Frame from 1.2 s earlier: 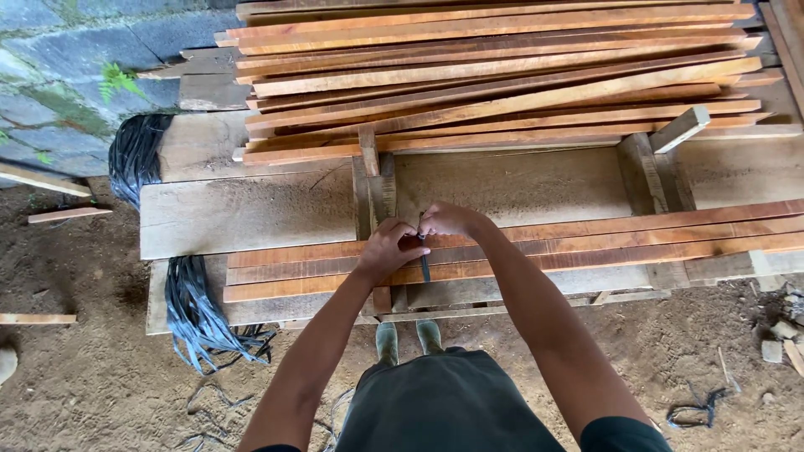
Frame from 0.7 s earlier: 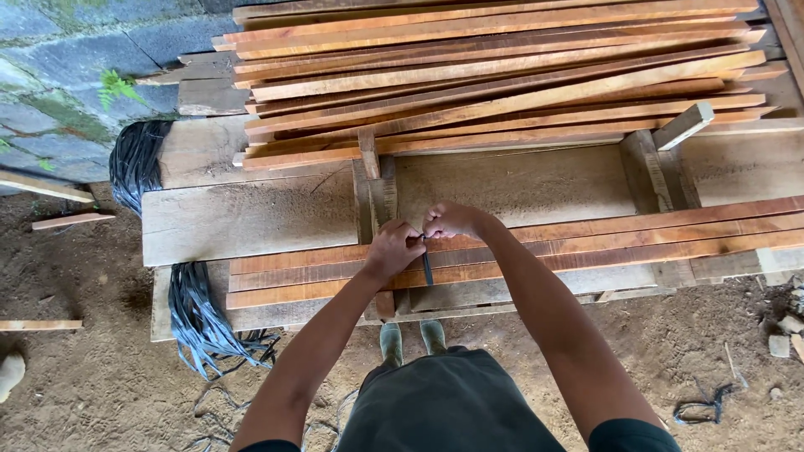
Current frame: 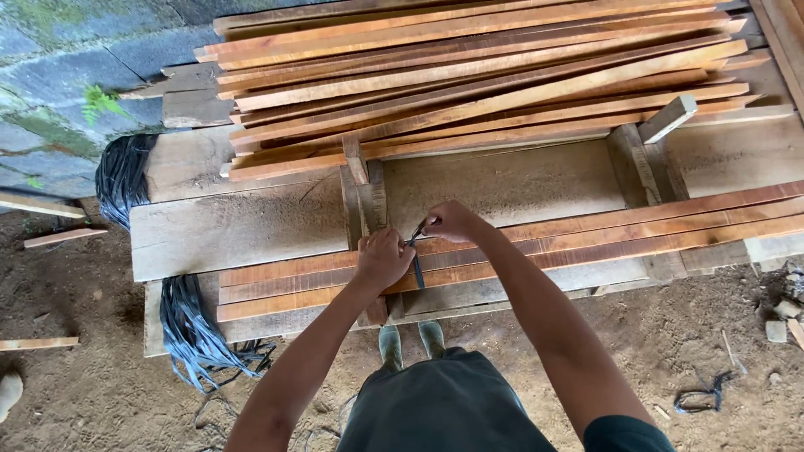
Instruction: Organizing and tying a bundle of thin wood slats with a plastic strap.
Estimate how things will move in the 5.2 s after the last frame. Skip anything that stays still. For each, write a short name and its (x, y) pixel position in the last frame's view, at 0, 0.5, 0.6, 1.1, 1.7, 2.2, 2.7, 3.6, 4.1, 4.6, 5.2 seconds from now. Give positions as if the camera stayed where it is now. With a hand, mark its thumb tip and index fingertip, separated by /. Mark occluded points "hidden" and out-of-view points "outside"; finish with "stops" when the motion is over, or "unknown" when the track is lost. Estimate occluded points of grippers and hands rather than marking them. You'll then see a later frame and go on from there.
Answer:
bundle of thin wood slats: (518, 251) (518, 251) (518, 251) (518, 251) (518, 251) (525, 251) (524, 256) (510, 273) (502, 284) (508, 274) (507, 275)
black plastic strap: (416, 257) (416, 251) (415, 253) (415, 257) (417, 260) (421, 263) (421, 263) (422, 243) (432, 266) stops
left hand: (407, 248)/(399, 251) (408, 238)/(403, 242) (406, 238)/(404, 242) (405, 240)/(393, 256) (407, 248)/(407, 257) (361, 246)/(351, 257) (362, 249)/(353, 262) (318, 306)/(310, 273) (290, 328)/(269, 292) (222, 314)/(221, 310) (214, 311)/(212, 314)
right hand: (424, 235)/(431, 232) (408, 209)/(409, 211) (412, 205)/(411, 213) (414, 196)/(413, 207) (421, 204)/(414, 214) (451, 210)/(472, 232) (446, 216)/(467, 239) (401, 260)/(432, 236) (357, 280)/(379, 285) (352, 285)/(378, 286) (350, 286)/(375, 285)

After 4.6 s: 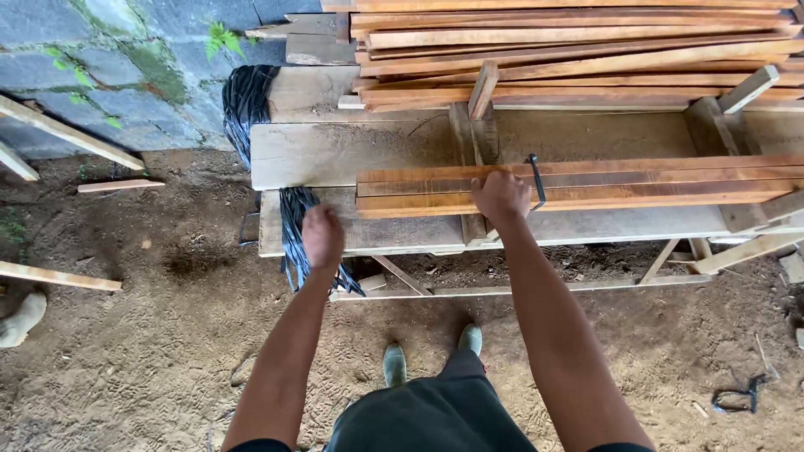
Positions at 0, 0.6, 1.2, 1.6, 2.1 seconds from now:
bundle of thin wood slats: (623, 182) (620, 185) (624, 189) (648, 198) (648, 198)
black plastic strap: hidden (306, 240) (339, 232) (525, 215) (602, 245)
left hand: (333, 214)/(333, 209) (316, 218)/(311, 222) (348, 214)/(353, 225) (521, 238)/(515, 238) (625, 259)/(614, 241)
right hand: (476, 184)/(493, 192) (475, 184)/(490, 191) (468, 188)/(483, 186) (536, 233)/(523, 220) (632, 264)/(620, 268)

